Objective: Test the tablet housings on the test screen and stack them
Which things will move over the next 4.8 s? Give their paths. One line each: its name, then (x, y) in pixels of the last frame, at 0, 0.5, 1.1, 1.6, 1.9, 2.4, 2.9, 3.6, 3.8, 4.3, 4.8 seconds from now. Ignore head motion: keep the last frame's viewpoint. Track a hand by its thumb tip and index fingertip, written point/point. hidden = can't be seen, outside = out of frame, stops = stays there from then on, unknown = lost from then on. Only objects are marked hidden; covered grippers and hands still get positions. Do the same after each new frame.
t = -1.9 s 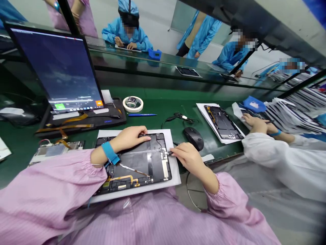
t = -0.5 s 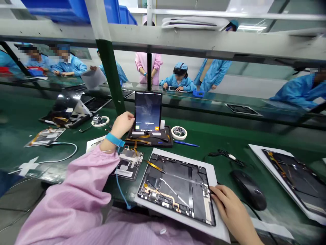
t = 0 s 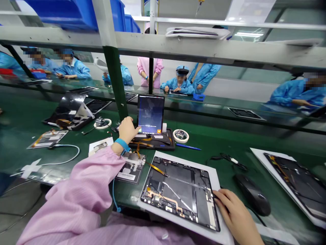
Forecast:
black tablet housing on white foam sheet: (181, 193) (178, 194) (180, 194) (177, 197) (175, 196) (176, 196) (175, 197) (188, 204) (183, 197) (182, 197) (176, 193)
black computer mouse: (252, 194) (252, 194) (252, 194) (252, 194) (252, 194) (252, 194) (252, 194) (266, 205) (251, 189) stops
black cable with straight plug: (218, 197) (217, 198) (221, 196) (234, 230) stops
black cable with angled plug: hidden hidden hidden hidden (265, 189) (225, 196) (222, 196) (214, 197) stops
left hand: (141, 126)/(135, 122) (169, 160)/(166, 159) (194, 166)/(187, 168) (193, 169)/(184, 172) (193, 170)/(184, 172) (192, 169)/(183, 171) (192, 169)/(183, 171) (193, 170)/(186, 171) (193, 168)/(186, 168) (193, 168)/(186, 168) (156, 129)/(152, 121)
right hand: (216, 200)/(213, 193) (215, 202)/(211, 195) (217, 200)/(211, 194) (225, 191)/(221, 182) (252, 194)/(251, 187) (218, 198)/(218, 201) (214, 196)/(214, 199) (251, 191)/(256, 182) (246, 190)/(252, 179) (244, 190)/(248, 179) (243, 191)/(247, 180)

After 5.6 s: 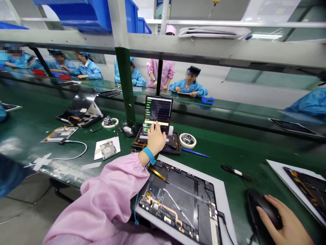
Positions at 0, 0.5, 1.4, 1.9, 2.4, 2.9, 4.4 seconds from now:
black tablet housing on white foam sheet: (179, 202) (179, 202) (187, 209) (182, 204) (182, 206) (182, 205) (187, 206)
black computer mouse: (265, 210) (265, 211) (268, 214) (267, 213) (267, 213) (267, 213) (257, 204)
black cable with angled plug: (222, 214) (222, 214) (222, 214) (230, 213) (242, 219) (224, 209) (222, 214)
left hand: (164, 133)/(160, 123) (163, 128)/(160, 119) (201, 181)/(195, 178) (201, 177)/(194, 180) (201, 178)/(194, 180) (201, 177)/(194, 180) (202, 176)/(196, 177)
right hand: (259, 210)/(263, 198) (259, 210)/(264, 198) (262, 212)/(270, 200) (219, 208)/(225, 225) (249, 232)/(247, 230) (222, 214)/(220, 209) (251, 205)/(262, 192)

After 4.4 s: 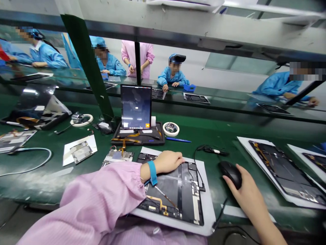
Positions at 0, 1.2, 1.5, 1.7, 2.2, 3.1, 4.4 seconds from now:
black tablet housing on white foam sheet: (171, 191) (161, 188) (161, 188) (161, 188) (161, 188) (161, 188) (159, 186)
blue pen: (178, 140) (178, 140) (184, 141) (230, 177) (215, 181) (179, 146) (173, 139)
orange flex ribbon cable: (140, 170) (140, 170) (140, 170) (140, 170) (149, 172) (146, 169) (144, 159)
left hand: (185, 160)/(180, 162) (123, 115)/(124, 108) (126, 126)/(122, 125) (127, 125)/(122, 123) (152, 180)/(146, 172) (149, 172)/(149, 175) (151, 163)/(148, 166)
right hand: (226, 177)/(234, 164) (185, 143)/(183, 144) (190, 145)/(189, 143) (201, 162)/(203, 161) (198, 177)/(201, 179) (187, 143)/(183, 141) (174, 154)/(172, 151)

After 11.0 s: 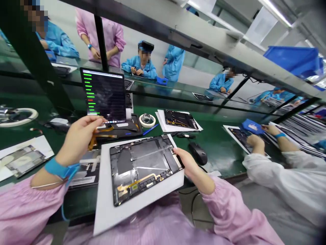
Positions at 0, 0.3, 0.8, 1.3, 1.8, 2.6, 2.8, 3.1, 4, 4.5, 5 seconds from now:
black tablet housing on white foam sheet: (145, 167) (146, 167) (146, 165) (146, 165) (146, 165) (146, 165) (152, 165) (148, 170) (146, 177) (153, 175) (153, 175)
orange flex ribbon cable: (102, 124) (125, 147) (129, 157) (129, 159) (130, 158) (126, 156) hidden hidden hidden hidden hidden
left hand: (107, 120)/(106, 120) (129, 146)/(129, 148) (129, 157)/(132, 159) (130, 159)/(133, 160) (133, 158)/(134, 160) (120, 117)/(118, 106) (148, 136)/(148, 134) (158, 144)/(154, 144) (160, 147)/(156, 151) (160, 146)/(158, 148) (160, 145)/(158, 148)
right hand: (173, 148)/(171, 150) (171, 155)/(170, 144) (137, 159)/(137, 159) (136, 159)/(138, 159) (139, 159)/(138, 158) (139, 157)/(138, 157) (143, 193)/(142, 190) (184, 167)/(182, 169) (183, 166)/(180, 166) (182, 168)/(176, 164) (181, 167)/(176, 165)

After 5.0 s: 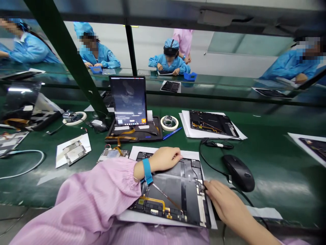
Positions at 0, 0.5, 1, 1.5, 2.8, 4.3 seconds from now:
black tablet housing on white foam sheet: (171, 191) (163, 188) (163, 188) (167, 186) (167, 186) (162, 188)
black cable with straight plug: (208, 188) (211, 188) (208, 190) (208, 186) (209, 187) outside
left hand: (181, 156)/(179, 159) (181, 157)/(177, 160) (182, 159)/(176, 161) (113, 112)/(113, 108) (116, 104)/(114, 102) (183, 158)/(178, 162)
right hand: (209, 191)/(201, 185) (216, 192)/(209, 186) (209, 190)/(205, 187) (207, 191)/(204, 184) (207, 191)/(205, 183) (219, 218)/(218, 224)

